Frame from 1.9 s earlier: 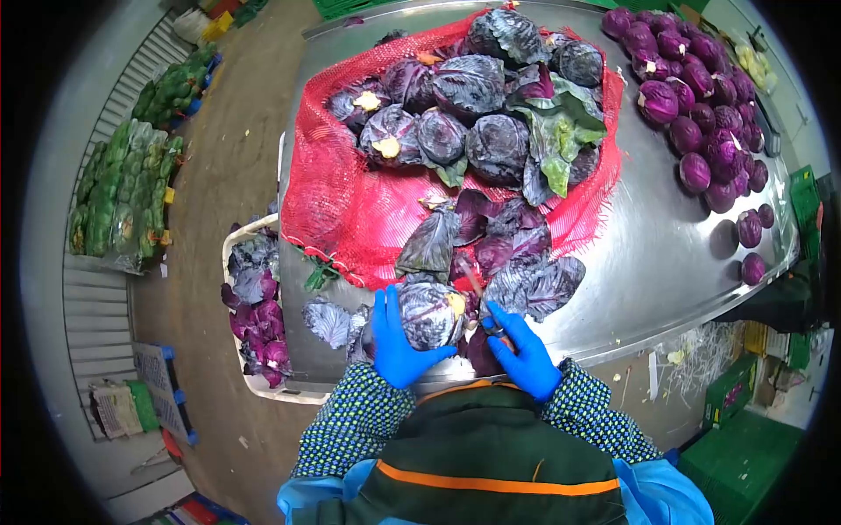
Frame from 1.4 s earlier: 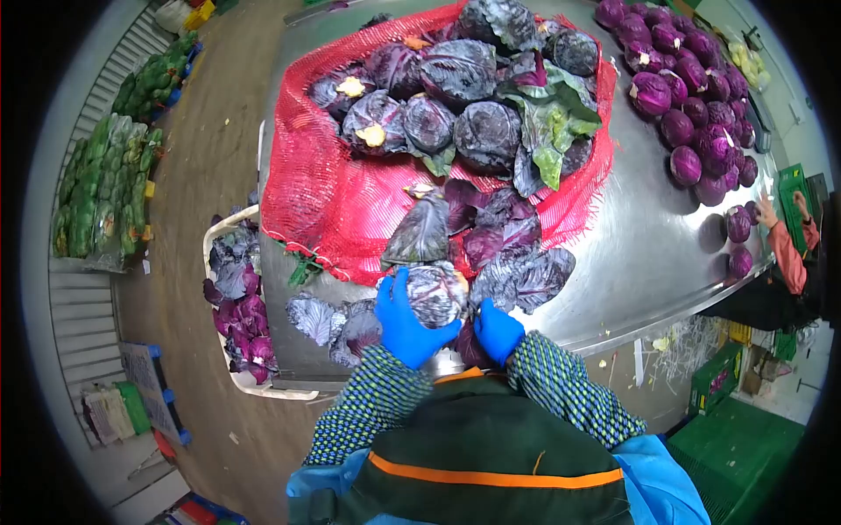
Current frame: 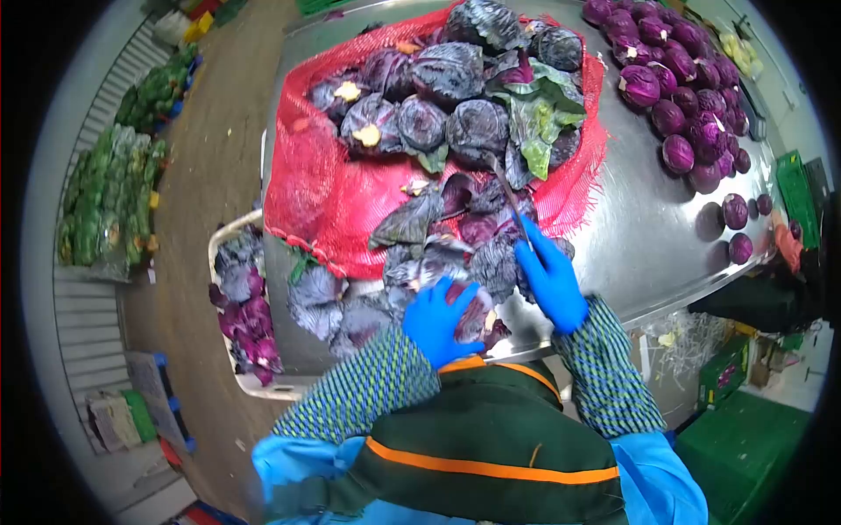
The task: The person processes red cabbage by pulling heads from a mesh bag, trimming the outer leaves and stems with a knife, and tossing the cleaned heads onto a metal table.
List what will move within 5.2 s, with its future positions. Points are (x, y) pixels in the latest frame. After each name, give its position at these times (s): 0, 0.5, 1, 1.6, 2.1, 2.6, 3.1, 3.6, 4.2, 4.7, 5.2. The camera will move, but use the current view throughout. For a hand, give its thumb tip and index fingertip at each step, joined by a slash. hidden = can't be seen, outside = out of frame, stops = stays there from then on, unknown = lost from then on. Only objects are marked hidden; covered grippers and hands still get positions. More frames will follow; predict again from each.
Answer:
curved knife with red handle: (514, 210) (467, 295) (486, 276) (536, 243) (483, 262) (464, 281) (527, 241) (491, 258) (509, 291) (562, 268) (558, 324)
red cabbage head: (463, 312) (449, 315) (460, 323) (388, 283) (445, 323) (449, 318) (421, 307) (422, 310) (471, 325) (497, 313) (538, 319)
left hand: (476, 347)/(475, 291) (464, 336)/(428, 287) (464, 346)/(435, 296) (371, 341)/(340, 264) (457, 353)/(424, 293) (468, 344)/(423, 293) (439, 352)/(379, 274) (429, 356)/(379, 274) (434, 315)/(415, 268) (458, 334)/(454, 285) (526, 336)/(535, 311)
right hand: (511, 260)/(509, 229) (484, 315)/(475, 292) (491, 295)/(489, 273) (511, 247)/(509, 229) (480, 298)/(478, 269) (481, 308)/(477, 284) (497, 260)/(496, 243) (480, 272)/(482, 251) (507, 309)/(475, 299) (541, 321)/(507, 256) (562, 303)/(536, 285)

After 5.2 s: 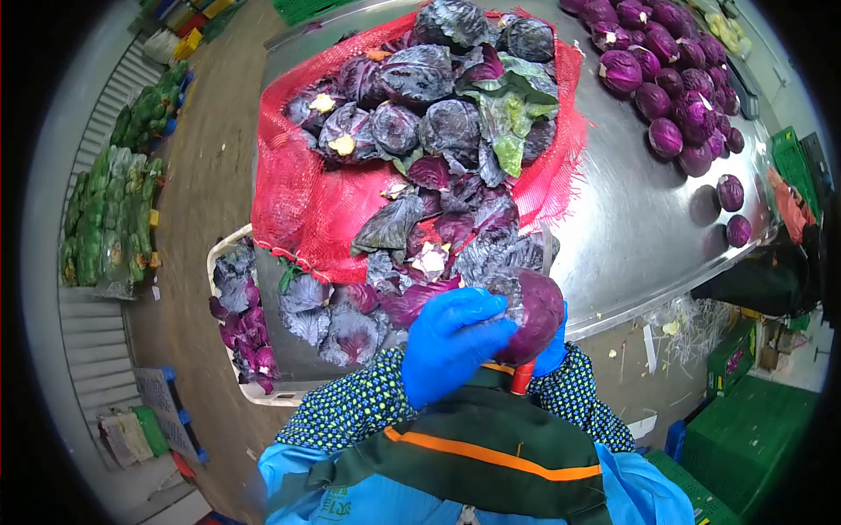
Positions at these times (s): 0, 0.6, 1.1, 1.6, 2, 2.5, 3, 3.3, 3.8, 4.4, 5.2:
curved knife with red handle: (536, 322) (596, 263) (497, 239) (405, 219) (415, 225) (239, 277) (404, 261) (422, 207) (503, 304) (429, 303) (483, 271)
red cabbage head: (520, 316) (687, 198) stops
red cabbage head: hidden hidden hidden hidden (343, 196) (343, 196) (364, 227) (393, 241) (411, 301) (388, 297) (423, 293)
pile of loose cabbage leaves: (420, 262) (415, 266) (311, 317) (239, 308) stops
left hand: (492, 336)/(498, 310) (482, 327)/(492, 280) (293, 363)/(300, 343) (294, 206)/(267, 188) (252, 254)/(254, 247) (224, 308)/(220, 286) (313, 302)/(320, 289) (349, 278)/(338, 263) (420, 338)/(404, 271) (399, 314)/(355, 269) (419, 316)/(383, 273)
right hand: (540, 299)/(512, 282) (596, 240)/(604, 216) (327, 342)/(302, 314) (416, 262)/(393, 231) (411, 252)/(392, 210) (256, 302)/(240, 272) (421, 277)/(390, 238) (407, 219)/(414, 206) (488, 308)/(491, 285) (431, 316)/(438, 307) (458, 277)/(466, 250)

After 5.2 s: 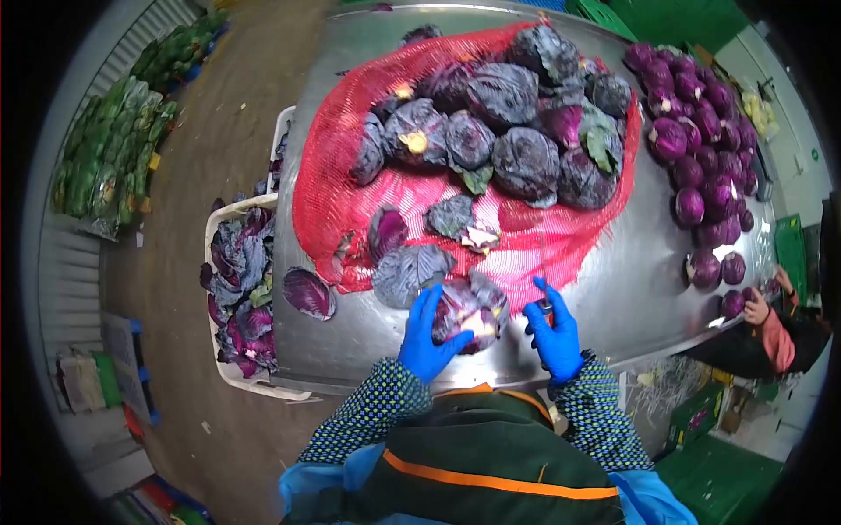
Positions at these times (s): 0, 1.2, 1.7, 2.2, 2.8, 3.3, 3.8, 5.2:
curved knife with red handle: (543, 307) (481, 267) (506, 298) (484, 323) (532, 280) (508, 310) (514, 294) (503, 320)
red cabbage head: (469, 315) (453, 323) (468, 342) (461, 339) (456, 335) (471, 317) (478, 307) (472, 323)
left hand: (465, 339)/(435, 289) (453, 346)/(423, 297) (391, 333)/(383, 315) (484, 365)/(449, 303) (460, 376)/(433, 310) (469, 331)/(453, 290) (479, 320)/(458, 272) (491, 351)/(463, 288)
right hand: (520, 309)/(526, 283) (487, 281)/(484, 286) (489, 317)/(499, 295) (500, 351)/(496, 325) (515, 270)/(510, 277) (496, 326)/(504, 295) (514, 306)/(517, 276) (519, 354)/(519, 324)

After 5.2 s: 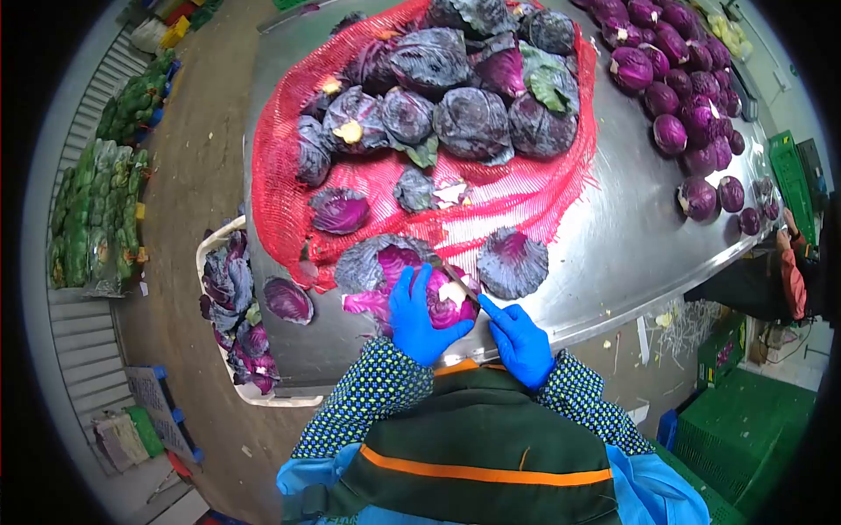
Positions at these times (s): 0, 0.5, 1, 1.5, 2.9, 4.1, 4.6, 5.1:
curved knife with red handle: (470, 293) (477, 277) (481, 297) (498, 311) (490, 268) (482, 309) (606, 263) (679, 229)
red cabbage head: (444, 301) (448, 308) (403, 297) (438, 324) (324, 376) (382, 305) (531, 289) (686, 192)
left hand: (467, 327)/(423, 268) (460, 338)/(426, 276) (442, 343)/(374, 292) (438, 339)/(436, 285) (396, 426)/(290, 317) (324, 351)/(351, 284) (419, 276)/(476, 249) (663, 202)/(623, 158)
right hand: (495, 326)/(487, 294) (475, 285)/(479, 275) (481, 281)/(462, 263) (480, 329)/(476, 283) (451, 320)/(443, 276) (452, 321)/(458, 276) (583, 279)/(563, 254) (695, 216)/(677, 194)

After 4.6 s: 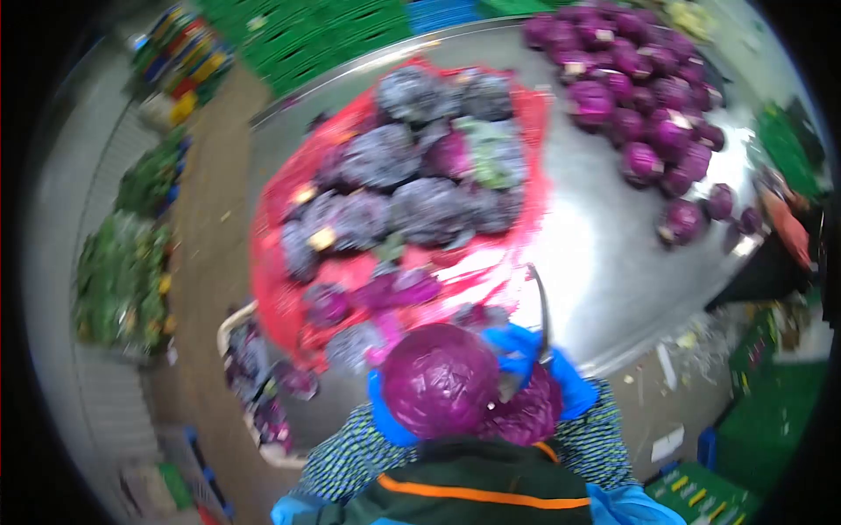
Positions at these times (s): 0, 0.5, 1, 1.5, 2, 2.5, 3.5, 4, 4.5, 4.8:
curved knife with red handle: (540, 339) (642, 276) (720, 226) (510, 328) (439, 366) (465, 352) (397, 348) (415, 336) (408, 326) (407, 323)
red cabbage head: (439, 381) (623, 251) (675, 234) (714, 220) stops
red cabbage head: (297, 249) (297, 249) (293, 258) (290, 288) (394, 348) (418, 335) (374, 372) (376, 372) (395, 347) (390, 349)
left hand: (365, 369)/(413, 343) (576, 279)/(551, 230) (291, 248)/(286, 267) (281, 295)/(284, 275) (416, 368)/(374, 311) (442, 348)/(404, 305) (393, 387)/(348, 352) (377, 396)/(346, 370) (420, 367)/(369, 332) (414, 365)/(365, 330)
right hand: (512, 359)/(499, 335) (659, 257)/(640, 236) (732, 209)/(727, 197) (510, 269)/(501, 255) (449, 387)/(444, 350) (458, 356)/(471, 349) (411, 363)/(408, 339) (407, 357)/(415, 345) (431, 348)/(415, 326) (430, 341)/(415, 321)

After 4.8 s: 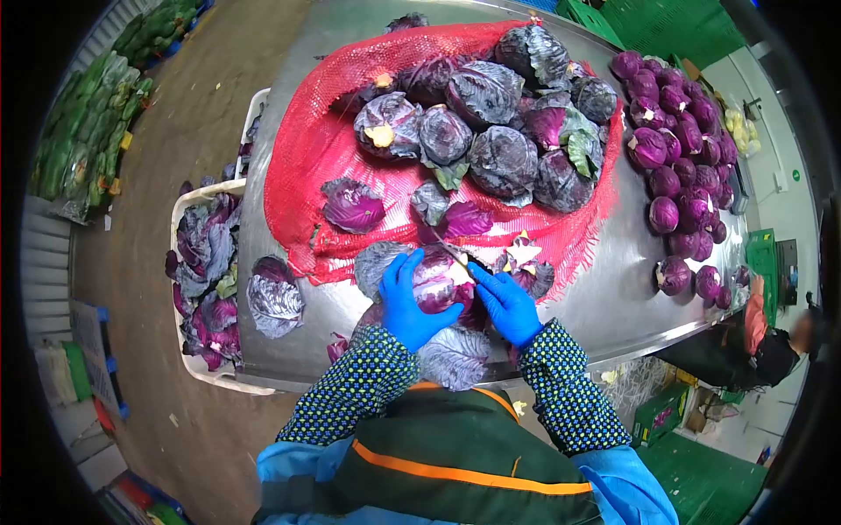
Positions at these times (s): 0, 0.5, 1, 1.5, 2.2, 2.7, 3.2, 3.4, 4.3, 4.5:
curved knife with red handle: (463, 262) (456, 289) (535, 248) (475, 268) (481, 316) (447, 315) (468, 275) (450, 268) (504, 297) (471, 316)
red cabbage head: (440, 285) (404, 311) (414, 333) (388, 306) (412, 309) (422, 317) (430, 322) (412, 324) (396, 314) (392, 317)
left hand: (455, 309)/(417, 253) (412, 343)/(367, 281) (372, 339)/(403, 308) (380, 359)/(326, 279) (410, 334)/(391, 275) (437, 337)/(398, 286) (434, 349)/(405, 292) (420, 367)/(385, 296) (422, 371)/(343, 291) (423, 368)/(348, 302)
right hand: (481, 289)/(474, 263) (444, 300)/(457, 285) (512, 266)/(514, 272) (445, 322)/(461, 288) (453, 338)/(461, 302) (472, 348)/(464, 320) (466, 299)/(469, 279) (448, 287)/(451, 287) (472, 326)/(484, 282) (438, 360)/(454, 324)

